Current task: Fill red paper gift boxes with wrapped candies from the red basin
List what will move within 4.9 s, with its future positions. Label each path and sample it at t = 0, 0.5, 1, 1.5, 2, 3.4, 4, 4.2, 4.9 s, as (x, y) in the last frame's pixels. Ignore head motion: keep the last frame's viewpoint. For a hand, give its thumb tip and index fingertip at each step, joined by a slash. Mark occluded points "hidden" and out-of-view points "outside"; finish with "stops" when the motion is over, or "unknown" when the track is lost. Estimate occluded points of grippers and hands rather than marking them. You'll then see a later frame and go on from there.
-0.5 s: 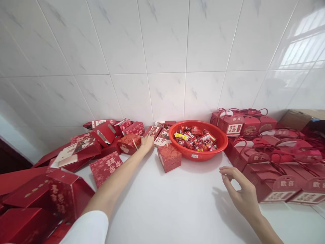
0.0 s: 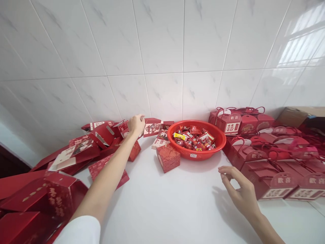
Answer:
red gift box with traditional wedding couple picture: (156, 147) (170, 179) (176, 178) stops
small dark red wrapped candy: hidden hidden hidden hidden hidden (187, 130) (189, 121) (186, 116) (180, 127)
red candy packets with white markings: hidden hidden hidden hidden hidden (192, 138) (200, 133) (199, 129) (198, 129)
right hand: (224, 174)/(221, 174) (206, 185)/(205, 164) (192, 184)/(187, 170) (205, 139)/(199, 132) (195, 136)/(197, 134) (196, 140)/(195, 136) (198, 131)/(202, 131) (200, 126)/(203, 127) (198, 126)/(202, 126)

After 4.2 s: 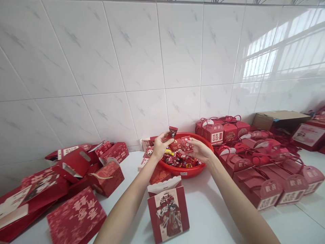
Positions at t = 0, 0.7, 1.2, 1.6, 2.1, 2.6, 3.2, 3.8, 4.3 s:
red gift box with traditional wedding couple picture: (168, 211) (168, 211) (171, 210) (179, 197) (181, 199) (181, 199) (182, 199) (181, 196) (179, 199)
small dark red wrapped candy: (173, 132) (166, 147) hidden hidden hidden hidden hidden hidden hidden
red candy packets with white markings: (186, 144) (183, 150) (186, 155) (181, 167) (178, 171) (173, 173) hidden hidden hidden
left hand: (175, 139)/(173, 132) (166, 152)/(167, 145) (162, 194)/(162, 201) (171, 179)/(174, 177) (175, 194)/(177, 172) (173, 192)/(178, 178) (172, 193)/(178, 175) (168, 180)/(177, 168) (173, 185)/(177, 185)
right hand: (186, 142)/(190, 142) (183, 148)/(187, 146) (187, 156)/(191, 151) (183, 169)/(187, 164) (179, 170)/(183, 168) (175, 173)/(175, 174) (179, 180)/(176, 184) (187, 181)/(184, 171) (179, 184)/(190, 187)

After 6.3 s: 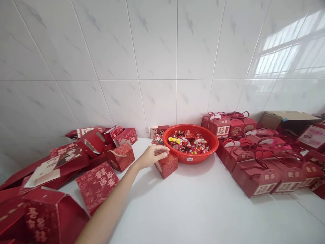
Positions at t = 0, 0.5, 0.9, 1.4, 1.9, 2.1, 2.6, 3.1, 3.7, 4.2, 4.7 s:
cream and red gift box with two cartoon faces: (157, 140) (157, 143) (158, 143) (153, 132) (167, 139) (175, 167) (188, 182) (189, 174) stops
red and white candy packets: hidden hidden hidden hidden hidden hidden hidden hidden (199, 143) (197, 132) (200, 133)
left hand: (169, 155)/(170, 153) (151, 147)/(150, 145) (153, 151)/(151, 148) (142, 128)/(141, 127) (157, 131)/(157, 131) (168, 141)/(167, 145) (185, 156)/(175, 165) (184, 156)/(179, 163) (187, 161)/(186, 164) (182, 147)/(185, 155) (185, 149)/(194, 147)

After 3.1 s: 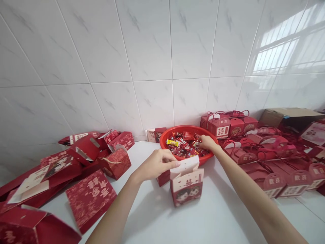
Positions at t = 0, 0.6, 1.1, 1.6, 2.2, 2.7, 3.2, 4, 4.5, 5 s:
red and white candy packets: hidden (198, 145) (195, 134) (198, 135) (199, 134) (195, 132) (199, 136) stops
left hand: (181, 163)/(176, 170) (184, 168)/(183, 171) (178, 153)/(182, 161) (183, 152)/(193, 150) (185, 149)/(185, 146) (184, 139)/(178, 140) (182, 143)/(182, 143) (185, 141)/(183, 139) (188, 142)/(186, 140) unknown
right hand: (201, 146)/(197, 143) (194, 148)/(197, 146) (198, 131)/(198, 131) (199, 130)/(200, 131) (198, 130)/(198, 130) (194, 128)/(193, 127) (197, 131)/(197, 131) stops

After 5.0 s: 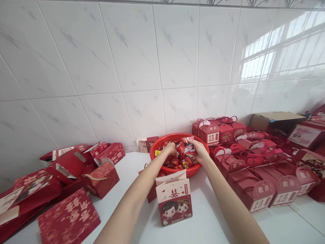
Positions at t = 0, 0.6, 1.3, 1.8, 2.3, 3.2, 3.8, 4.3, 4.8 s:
cream and red gift box with two cartoon faces: (174, 199) (174, 199) (173, 196) (171, 199) (169, 198) (170, 191) (169, 197) stops
red and white candy packets: (189, 145) (190, 146) (185, 184) (186, 187) (186, 191) (180, 150) (167, 165) (171, 175) hidden
red wrapped candy packet: hidden (159, 153) (166, 167) (170, 170) (167, 171) hidden hidden hidden hidden
right hand: (186, 140)/(187, 140) (189, 144)/(185, 143) (184, 191)/(180, 189) unknown

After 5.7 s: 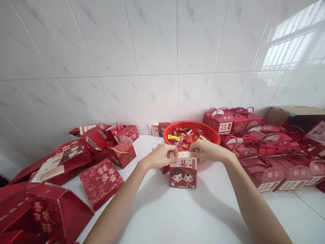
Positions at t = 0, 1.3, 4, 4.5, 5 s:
small red floral gift box: (127, 134) (127, 134) (129, 133) (146, 117) (174, 175)
left hand: (177, 160)/(175, 160) (181, 160)/(181, 162) (120, 138)/(116, 138) (133, 101)/(133, 106) (184, 150)/(179, 158)

